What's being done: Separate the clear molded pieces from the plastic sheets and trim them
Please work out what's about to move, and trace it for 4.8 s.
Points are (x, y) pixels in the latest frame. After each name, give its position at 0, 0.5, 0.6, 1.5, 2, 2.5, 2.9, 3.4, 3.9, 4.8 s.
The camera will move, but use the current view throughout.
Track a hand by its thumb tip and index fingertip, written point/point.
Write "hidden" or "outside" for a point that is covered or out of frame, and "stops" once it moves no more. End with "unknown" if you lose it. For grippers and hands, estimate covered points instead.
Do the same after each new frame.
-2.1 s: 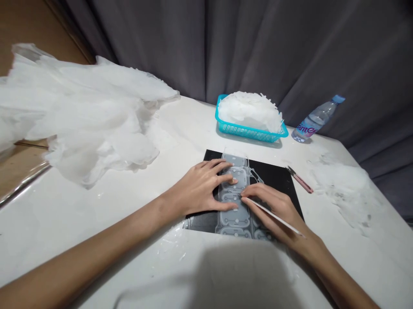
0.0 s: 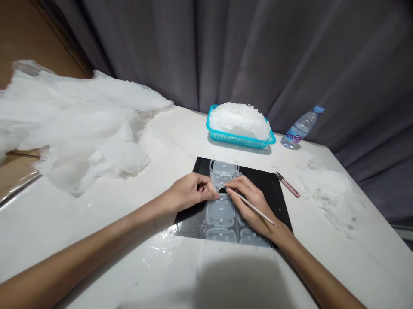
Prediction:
white craft knife: (249, 204) (251, 213) (252, 212) (253, 214) (246, 211) (235, 207) (256, 209) (246, 205) (255, 210) (241, 222)
clear molded plastic piece: (221, 181) (222, 182) (223, 182) (226, 181) (221, 181) (224, 185) (223, 182) (227, 197) (220, 183) (228, 182)
clear molded plastic sheet: (228, 213) (228, 214) (229, 214) (230, 211) (229, 211) (227, 217) (232, 215) (231, 223) (230, 216) (231, 216)
left hand: (223, 196)/(211, 199) (225, 195)/(213, 196) (226, 191)/(214, 196) (235, 190)/(232, 186) (233, 184)/(232, 183) (236, 186)/(234, 194) (233, 185)/(231, 188) (242, 199)/(235, 211) (232, 188)/(230, 192) (231, 195)/(227, 196)
right hand: (231, 191)/(223, 188) (232, 200)/(222, 192) (231, 200)/(222, 193) (235, 198)/(235, 191) (230, 198)/(234, 180) (234, 196)/(231, 193) (238, 195)/(235, 200) (236, 196)/(238, 204) (242, 194)/(245, 193) (237, 196)/(231, 187)

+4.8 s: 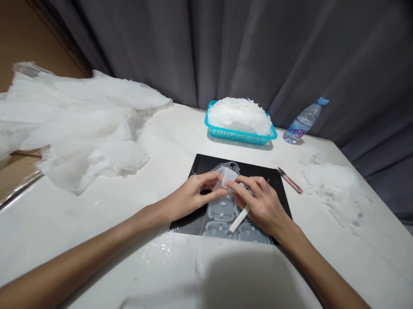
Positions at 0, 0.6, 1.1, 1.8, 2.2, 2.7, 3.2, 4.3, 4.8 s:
white craft knife: (239, 219) (266, 190) (260, 185) (227, 236) (249, 220) (255, 197) (256, 185) (261, 186) (262, 191)
clear molded plastic piece: (226, 179) (245, 177) (241, 176) (225, 189) (219, 192) (223, 192) (225, 200) (225, 191) (221, 192)
clear molded plastic sheet: (229, 213) (236, 211) (235, 210) (221, 216) (229, 214) (239, 214) (241, 212) (243, 209) (243, 209)
left hand: (229, 192)/(226, 193) (230, 198)/(225, 197) (223, 178)/(219, 189) (229, 178)/(224, 196) (230, 188)/(233, 195) (229, 199)/(232, 200) (234, 198)/(237, 206) (233, 188)/(227, 186) (234, 195)/(228, 182)
right hand: (236, 193)/(229, 184) (258, 167)/(255, 168) (257, 167)/(256, 173) (223, 203)/(225, 205) (236, 194)/(228, 187) (231, 188)/(232, 194) (249, 170)/(244, 165) (253, 189)/(256, 182) (282, 176)/(287, 174)

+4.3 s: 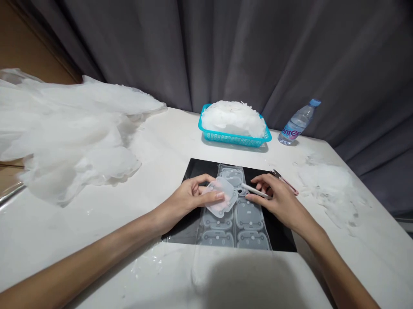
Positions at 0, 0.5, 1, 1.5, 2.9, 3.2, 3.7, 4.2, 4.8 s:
pink thread snips: (286, 182) (285, 179) (273, 173) (235, 191) (230, 194) (231, 195) (239, 192) (278, 171) (282, 175)
clear molded plastic piece: (220, 197) (216, 198) (225, 207) (224, 209) (228, 207) (229, 208) (231, 205) (225, 203) (222, 204)
left hand: (228, 194)/(222, 191) (228, 201)/(223, 187) (229, 200)/(225, 192) (229, 198)/(220, 195) (225, 200)/(222, 196) (224, 202)/(221, 197) (225, 202)/(221, 199) (225, 190)/(220, 190) (228, 200)/(227, 187)
right hand: (249, 193)/(253, 186) (278, 178)/(284, 176) (272, 171)/(269, 179) (237, 199)/(226, 190) (239, 206)/(228, 191) (239, 206)/(227, 191) (245, 198)/(233, 186) (278, 168)/(273, 168) (276, 171)/(275, 169)

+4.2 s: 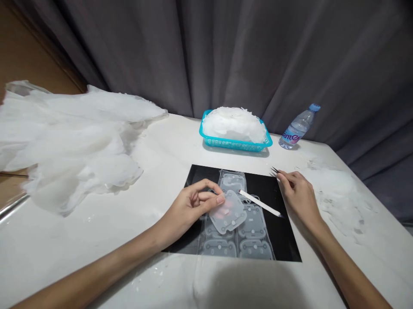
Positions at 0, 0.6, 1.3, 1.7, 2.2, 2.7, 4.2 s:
pink thread snips: (280, 177) (283, 181) (286, 187) stops
left hand: (227, 198)/(221, 199) (229, 209)/(229, 195) (229, 204)/(224, 193) (232, 216)/(223, 194) (229, 218)/(227, 200) (232, 220)/(234, 202) (229, 215)/(226, 204)
right hand: (279, 174)/(275, 174) (278, 177)/(276, 174) (239, 209)/(234, 200) (236, 212)/(235, 213) (278, 195)/(271, 205) (238, 211)/(234, 209) (236, 210)/(242, 225)

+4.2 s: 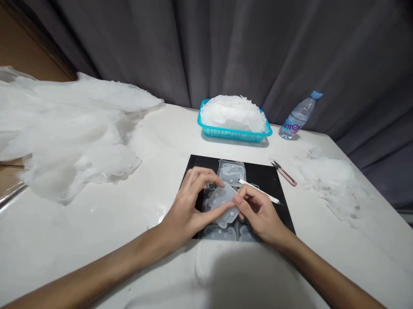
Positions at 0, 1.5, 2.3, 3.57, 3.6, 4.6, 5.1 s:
clear molded plastic piece: (224, 205) (223, 210) (224, 215) (226, 231) (226, 231) (229, 229) (230, 226)
left hand: (227, 202)/(224, 191) (227, 203)/(230, 207) (226, 206)/(231, 211) (228, 219)/(236, 212) (228, 218)/(236, 212) (228, 216)/(234, 213) (227, 214)/(233, 211)
right hand: (234, 196)/(241, 211) (232, 198)/(240, 213) (231, 201)/(240, 216) (234, 205)/(238, 223) (234, 205)/(238, 223) (235, 206)/(238, 223) (236, 202)/(239, 220)

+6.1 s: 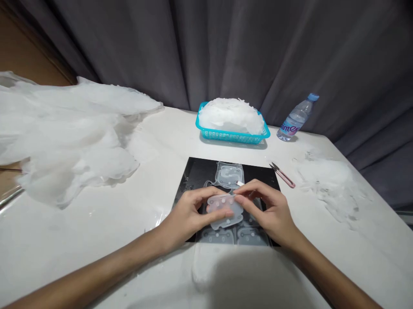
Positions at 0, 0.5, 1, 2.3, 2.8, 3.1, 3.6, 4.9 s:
clear molded plastic piece: (225, 210) (221, 204) (224, 208) (225, 207) (225, 202) (224, 201) (225, 201) (220, 205)
left hand: (234, 211)/(229, 207) (229, 204)/(228, 201) (231, 209)/(230, 205) (228, 207)/(222, 209) (223, 202)/(225, 205) (221, 199)/(226, 203) (220, 202)/(227, 204) (224, 201)/(221, 202)
right hand: (237, 199)/(235, 197) (240, 202)/(243, 204) (241, 206)/(243, 202) (239, 206)/(239, 207) (238, 199)/(234, 198) (237, 199)/(236, 199) (236, 203)/(236, 199) (236, 201)/(233, 201)

